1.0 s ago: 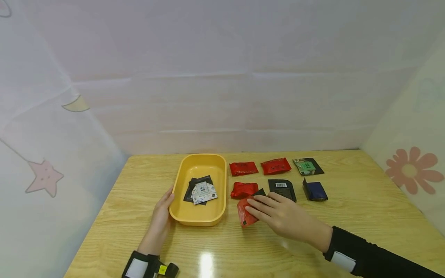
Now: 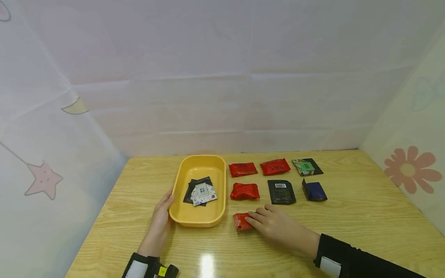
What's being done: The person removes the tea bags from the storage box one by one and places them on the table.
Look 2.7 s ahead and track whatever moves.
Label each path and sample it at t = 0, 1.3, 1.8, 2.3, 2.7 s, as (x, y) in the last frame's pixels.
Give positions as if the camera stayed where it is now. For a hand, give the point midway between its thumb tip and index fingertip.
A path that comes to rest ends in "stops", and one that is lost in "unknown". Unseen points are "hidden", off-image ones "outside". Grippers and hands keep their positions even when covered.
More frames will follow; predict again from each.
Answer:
right hand: (256, 225) (250, 230) (235, 217) (215, 200) unknown

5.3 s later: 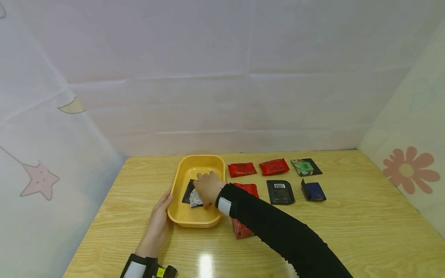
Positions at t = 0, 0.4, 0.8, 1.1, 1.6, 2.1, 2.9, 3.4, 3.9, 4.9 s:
white and black tea bag: (196, 195) (195, 194) (194, 193) (198, 196) (209, 197) (224, 201) (242, 217) (258, 228) (273, 231) (288, 227)
right hand: (204, 198) (202, 197) (199, 197) (201, 198) (212, 200) (226, 204) (242, 220) (257, 232) (273, 235) (287, 232)

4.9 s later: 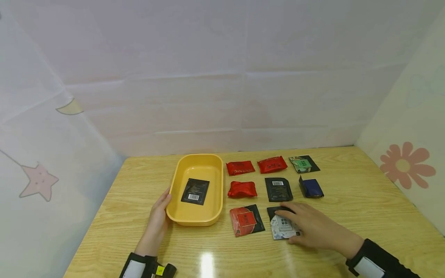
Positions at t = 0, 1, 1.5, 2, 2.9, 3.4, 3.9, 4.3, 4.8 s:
right hand: (285, 228) (286, 230) (278, 231) (263, 228) (231, 206) (217, 198) (201, 186) (192, 182) (191, 184)

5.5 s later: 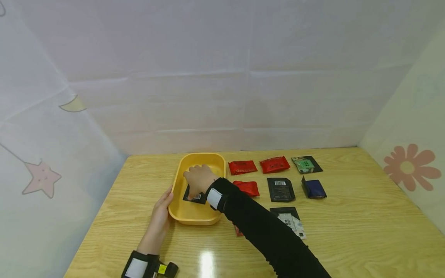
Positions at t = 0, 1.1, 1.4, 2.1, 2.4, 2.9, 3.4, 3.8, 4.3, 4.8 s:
black tea bag with barcode: (193, 194) (188, 195) (188, 195) (189, 195) (190, 193) (192, 188) (194, 187) (204, 191) (227, 198) (260, 201)
right hand: (190, 189) (195, 193) (195, 192) (195, 187) (194, 183) (193, 181) (198, 191) (212, 197) (235, 209) (266, 210)

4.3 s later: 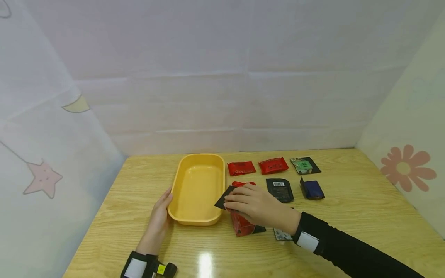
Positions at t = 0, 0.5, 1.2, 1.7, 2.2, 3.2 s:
black tea bag with barcode: (226, 198) (258, 201) (289, 201) (308, 206) (318, 214) hidden
right hand: (234, 209) (265, 211) (296, 212) (314, 217) (327, 226) unknown

